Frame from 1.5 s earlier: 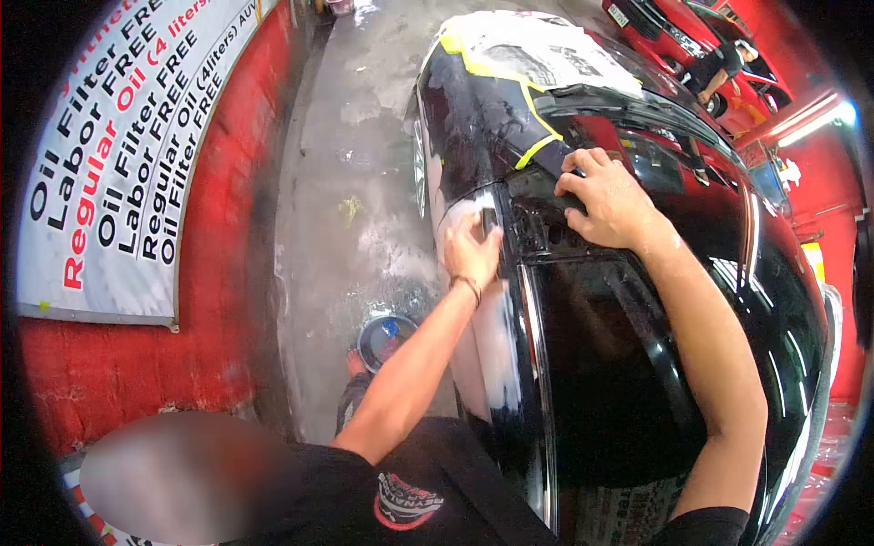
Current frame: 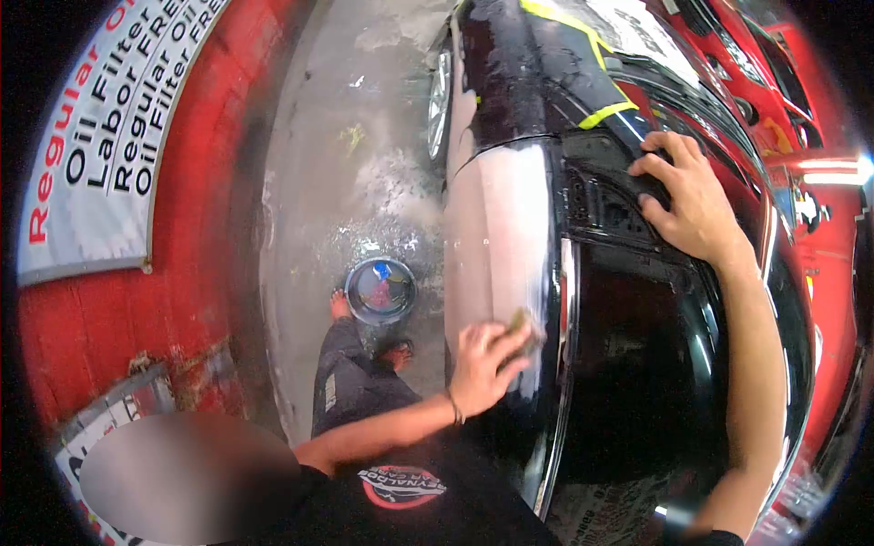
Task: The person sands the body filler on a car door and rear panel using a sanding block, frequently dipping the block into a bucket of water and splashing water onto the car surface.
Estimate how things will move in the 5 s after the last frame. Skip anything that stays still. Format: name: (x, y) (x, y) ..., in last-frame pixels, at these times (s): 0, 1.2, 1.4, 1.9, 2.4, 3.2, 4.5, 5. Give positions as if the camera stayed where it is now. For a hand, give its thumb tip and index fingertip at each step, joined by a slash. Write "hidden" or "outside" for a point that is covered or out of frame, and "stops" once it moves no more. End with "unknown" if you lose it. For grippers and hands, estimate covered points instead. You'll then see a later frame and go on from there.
sanding block with sandpaper: (524, 332) (520, 308) (491, 153) (492, 170) (486, 168) (504, 294) (510, 191) (512, 239)
left hand: (523, 343)/(526, 307) (507, 310)/(524, 290) (493, 183)/(498, 156) (494, 201)/(497, 173) (495, 198)/(486, 171) (514, 296)/(498, 263) (514, 216)/(509, 184) (511, 254)/(509, 218)

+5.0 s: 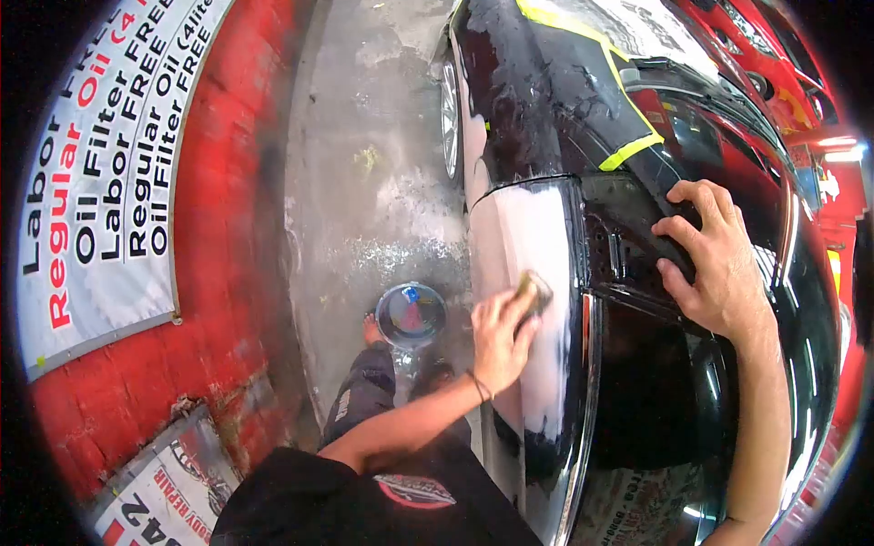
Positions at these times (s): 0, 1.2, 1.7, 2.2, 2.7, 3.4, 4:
sanding block with sandpaper: (533, 295) (522, 443) (517, 382) (514, 322) (499, 250) (538, 318) (545, 350)
left hand: (532, 310)/(529, 273) (524, 444)/(528, 429) (521, 404)/(519, 378) (519, 348)/(514, 320) (511, 280)/(499, 249) (536, 345)/(537, 311) (534, 356)/(544, 329)
right hand: (677, 263)/(672, 231) (677, 226)/(673, 183) (679, 228)/(674, 183) (675, 234)/(672, 189) (676, 234)/(673, 191) (675, 241)/(677, 193) (678, 242)/(681, 192)

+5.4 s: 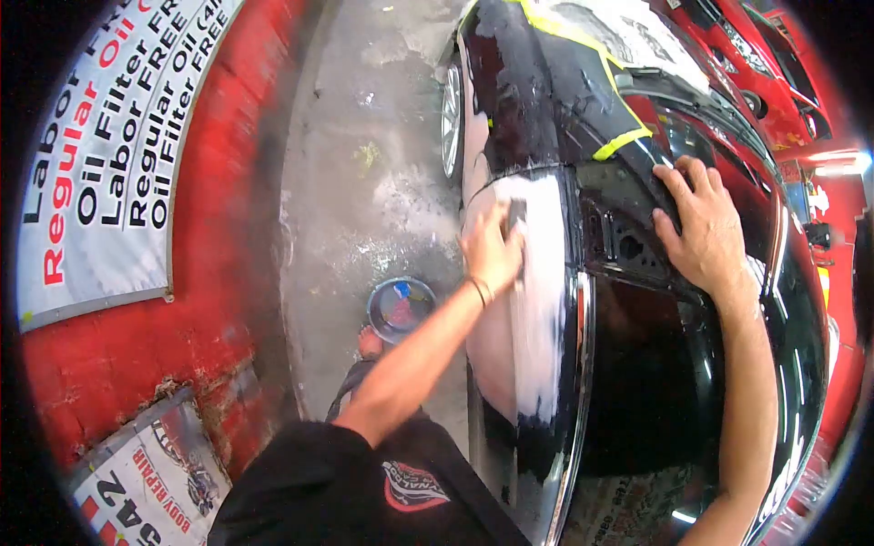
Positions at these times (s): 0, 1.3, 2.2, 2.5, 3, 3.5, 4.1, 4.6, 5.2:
sanding block with sandpaper: (513, 218) (511, 213) (249, 421) (324, 539) outside outside outside outside outside
left hand: (522, 237)/(507, 211) (515, 231)/(502, 203) (251, 428)/(244, 415) (325, 533)/(318, 531) outside (345, 542)/(340, 539) (356, 545)/(353, 542) outside outside
right hand: (668, 214)/(666, 170) (663, 207)/(658, 161) (496, 368)/(513, 320) (490, 300)/(504, 246) (484, 273)/(496, 218) (489, 415)/(505, 379) (494, 434)/(512, 402) (483, 304)/(498, 252) (484, 271)/(495, 217)

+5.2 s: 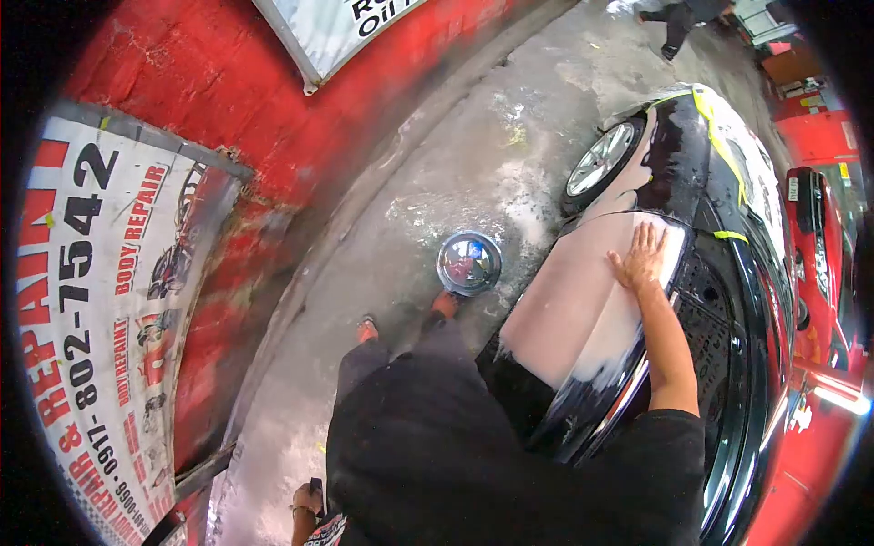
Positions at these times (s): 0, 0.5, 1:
sanding block with sandpaper: (315, 493) (279, 454) (274, 434)
left hand: (320, 488)/(315, 487) (282, 449)/(280, 444) (277, 428)/(276, 424)
right hand: (611, 257)/(639, 229) (555, 363)/(594, 334) (510, 415)/(551, 391)

